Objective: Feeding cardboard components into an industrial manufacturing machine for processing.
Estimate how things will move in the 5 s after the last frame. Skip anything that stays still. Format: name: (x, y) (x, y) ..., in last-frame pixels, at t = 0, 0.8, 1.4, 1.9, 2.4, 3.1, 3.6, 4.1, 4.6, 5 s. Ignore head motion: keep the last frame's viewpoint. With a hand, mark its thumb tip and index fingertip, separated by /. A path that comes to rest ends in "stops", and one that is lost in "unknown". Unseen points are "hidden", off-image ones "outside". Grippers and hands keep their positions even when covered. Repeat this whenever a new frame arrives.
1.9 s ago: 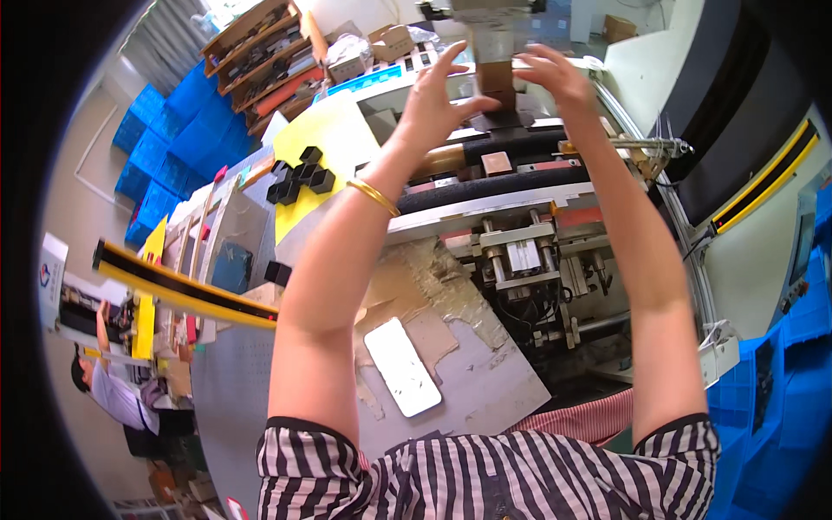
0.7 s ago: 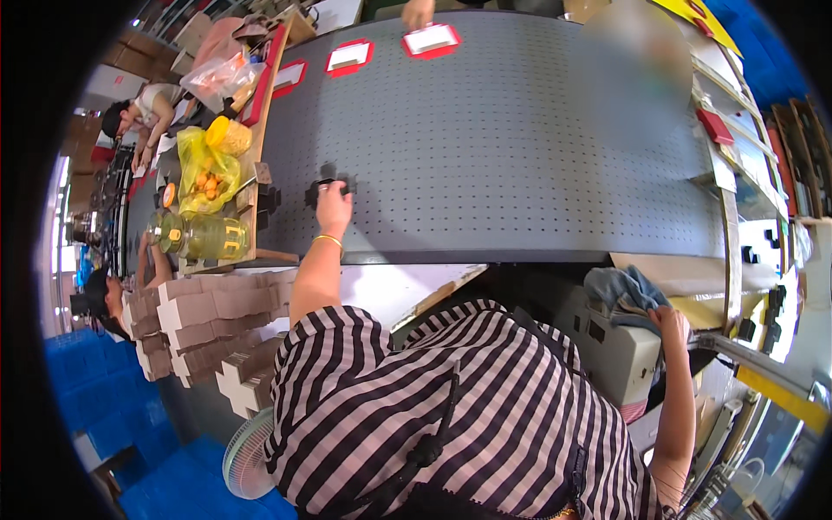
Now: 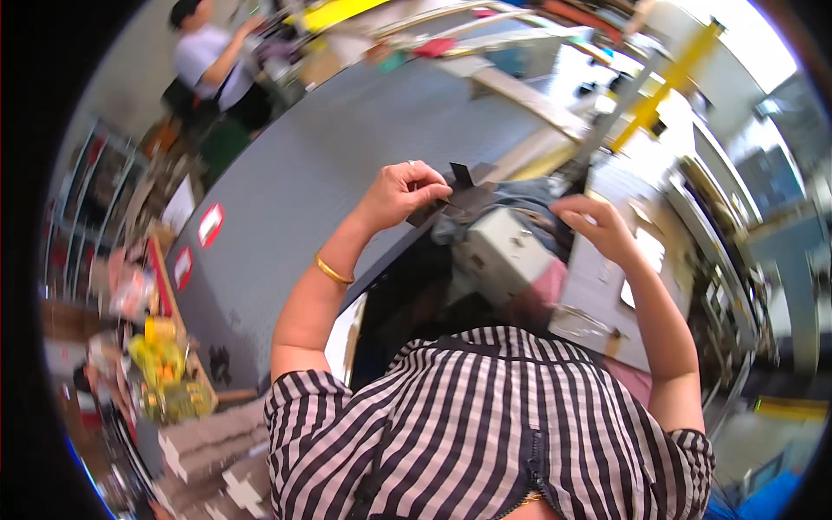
black cardboard box blank: (454, 196) (739, 296) (767, 245) hidden hidden hidden hidden hidden hidden hidden
black cardboard box blank: (220, 364) (220, 364) (220, 364) (220, 364) (220, 364) (391, 201) (701, 324) (751, 268) (771, 248) hidden
left hand: (443, 190)/(441, 191) (712, 282)/(720, 276) (749, 231)/(757, 210) (481, 198)/(480, 193) (302, 287)/(300, 284) (391, 192)/(392, 192) (684, 310)/(687, 305) (745, 252)/(754, 239) (757, 244)/(767, 217) (473, 185)/(458, 173)
right hand: (563, 220)/(555, 206) (727, 296)/(740, 279) (791, 270)/(788, 258) (609, 241)/(600, 238) (523, 202)/(523, 199) (549, 222)/(548, 221) (681, 324)/(682, 302) (755, 271)/(759, 258) (785, 270)/(784, 262) (664, 294)/(654, 290)

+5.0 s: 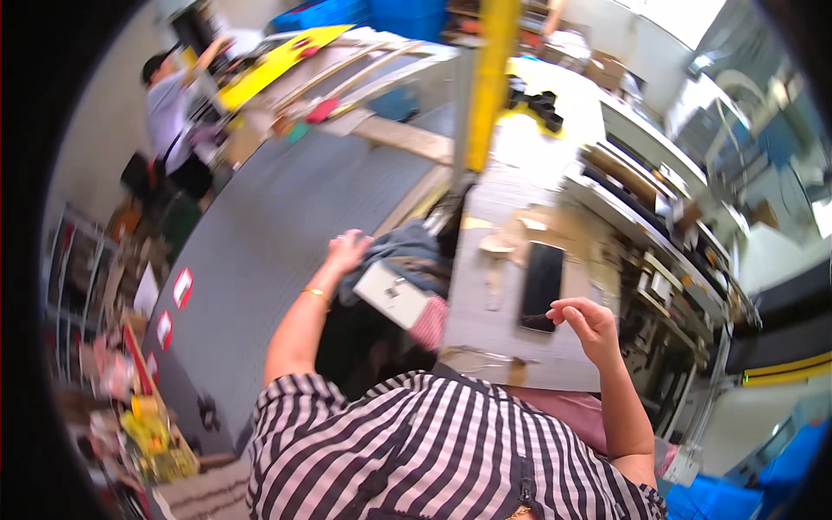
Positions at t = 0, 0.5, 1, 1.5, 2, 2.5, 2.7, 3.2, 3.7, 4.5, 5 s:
black cardboard box blank: (208, 413) (208, 413) (227, 370) (430, 304) (616, 310) (702, 201) (706, 209) hidden hidden hidden hidden
black cardboard box blank: hidden (198, 425) (198, 425) (198, 425) (198, 425) (198, 425) (198, 425) (198, 425) (198, 425) (257, 283) (627, 377)
left hand: (371, 240)/(358, 231) (268, 340)/(262, 333) (229, 373)/(231, 372) (421, 293)/(417, 281) (599, 307)/(613, 293) (700, 189)/(711, 159) (708, 196)/(721, 157) (385, 242)/(372, 230) (272, 342)/(265, 338) (304, 275)/(302, 268) (571, 339)/(580, 330)
right hand: (564, 308)/(554, 306) (406, 230)/(406, 228) (405, 242)/(406, 238) (477, 301)/(474, 263) (626, 319)/(640, 290) (714, 202)/(723, 187) (732, 201)/(740, 189) (561, 304)/(550, 301) (395, 237)/(396, 233) (385, 272)/(380, 253) (591, 344)/(596, 314)

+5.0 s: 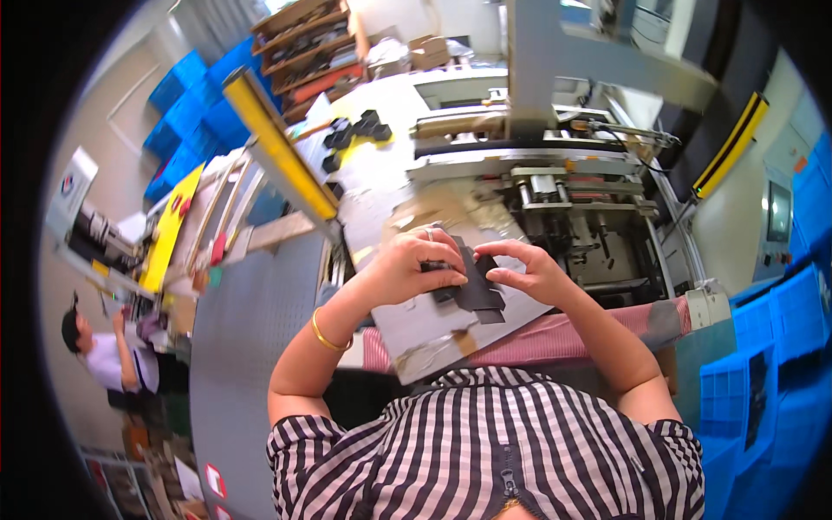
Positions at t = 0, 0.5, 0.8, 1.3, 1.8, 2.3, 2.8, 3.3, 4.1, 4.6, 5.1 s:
black cardboard box blank: (471, 281) (535, 118) (536, 82) hidden hidden hidden hidden hidden hidden hidden hidden
black cardboard box blank: outside outside outside outside outside (276, 514) (303, 358) (505, 235) (531, 92) hidden hidden
left hand: (459, 286)/(461, 273) (514, 120)/(511, 97) (527, 85)/(517, 52) (320, 264)/(313, 283) (304, 518)/outside (297, 518)/(297, 518) (333, 345)/(327, 337) (479, 254)/(484, 229) (520, 99)/(497, 60) (283, 349)/(287, 349) outside
right hand: (490, 277)/(479, 251) (541, 113)/(539, 105) (544, 72)/(548, 56) (450, 313)/(440, 313) (296, 403)/(295, 401) (290, 430)/(287, 425) (369, 333)/(351, 313) (513, 244)/(512, 210) (569, 63)/(559, 58) (395, 353)/(387, 351) (284, 426)/(281, 421)

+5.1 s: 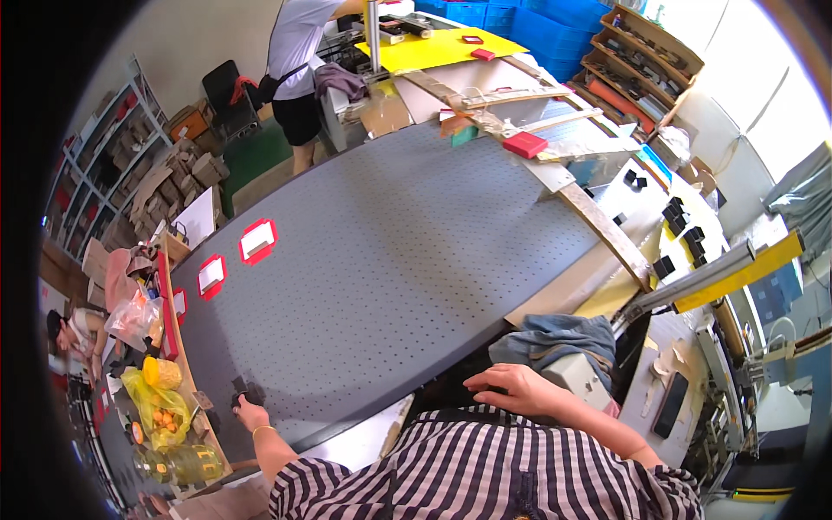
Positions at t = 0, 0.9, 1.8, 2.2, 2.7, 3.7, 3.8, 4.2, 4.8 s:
black cardboard box blank: (246, 395) (261, 383) (705, 455) (742, 458) (776, 376) hidden hidden hidden hidden
black cardboard box blank: (212, 420) (212, 420) (212, 420) (212, 420) (212, 420) (212, 420) (212, 420) (267, 385) (619, 370)
left hand: (252, 406)/(240, 397) (260, 395)/(257, 387) (665, 418)/(672, 409) (710, 429)/(719, 420) (769, 358)/(784, 336) (308, 351)/(305, 350) (282, 377)/(276, 375) (263, 388)/(261, 385) (579, 332)/(577, 329)
right hand: (479, 398)/(470, 384) (510, 435)/(502, 418) (668, 427)/(675, 410) (716, 444)/(729, 427) (771, 365)/(781, 353) (659, 382)/(648, 372) (639, 361)/(628, 353) (613, 335)/(604, 330) (724, 488)/(722, 487)

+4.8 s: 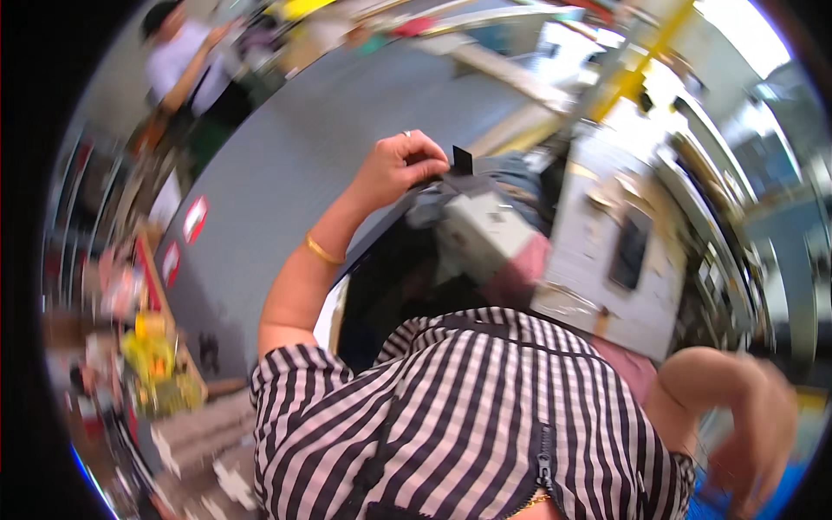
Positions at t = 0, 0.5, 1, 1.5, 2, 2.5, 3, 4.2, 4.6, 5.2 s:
black cardboard box blank: (451, 174) (707, 326) (760, 228) (781, 228) hidden hidden hidden hidden hidden hidden
black cardboard box blank: (209, 351) (209, 351) (209, 351) (209, 351) (209, 351) (217, 324) (219, 324) (642, 291) (728, 333) (762, 219)
left hand: (442, 166)/(440, 163) (708, 318)/(717, 312) (762, 211)/(771, 193) (709, 238)/(716, 226) (290, 242)/(289, 244) (237, 345)/(232, 342) (251, 307)/(248, 304) (610, 261)/(619, 248) (692, 310)/(705, 298) (775, 214)/(789, 188)
right hand: (729, 388)/(725, 385) (699, 329)/(709, 301) (775, 232)/(780, 224) (707, 272)/(702, 262) (500, 274)/(512, 290) (327, 243)/(362, 248) (424, 289)/(433, 292) (621, 296)/(636, 263) (703, 333)/(721, 306) (781, 223)/(792, 210)

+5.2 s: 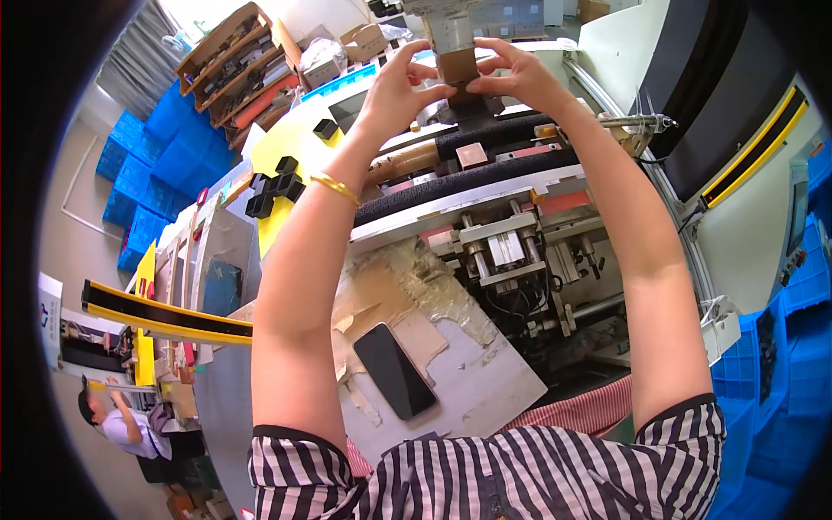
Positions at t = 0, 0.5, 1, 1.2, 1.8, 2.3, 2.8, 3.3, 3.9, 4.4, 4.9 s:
black cardboard box blank: outside outside outside outside (270, 506) (427, 495) (479, 264) (468, 105) hidden hidden hidden
black cardboard box blank: hidden hidden outside outside outside outside outside outside outside outside (272, 498)
left hand: (452, 92)/(430, 44) (312, 341)/(310, 331) outside outside (279, 477)/(281, 477) (425, 457)/(418, 446) (455, 273)/(453, 239) (457, 95)/(424, 44) (276, 437)/(278, 434) outside (281, 486)/(286, 485)
right hand: (473, 82)/(469, 44) (427, 421)/(418, 420) (316, 479)/(338, 482) (289, 503)/(309, 500) (310, 487)/(302, 478) (459, 433)/(442, 392) (493, 261)/(486, 219) (495, 48)/(491, 35) (418, 431)/(420, 439) (290, 492)/(301, 492) (317, 493)/(316, 489)

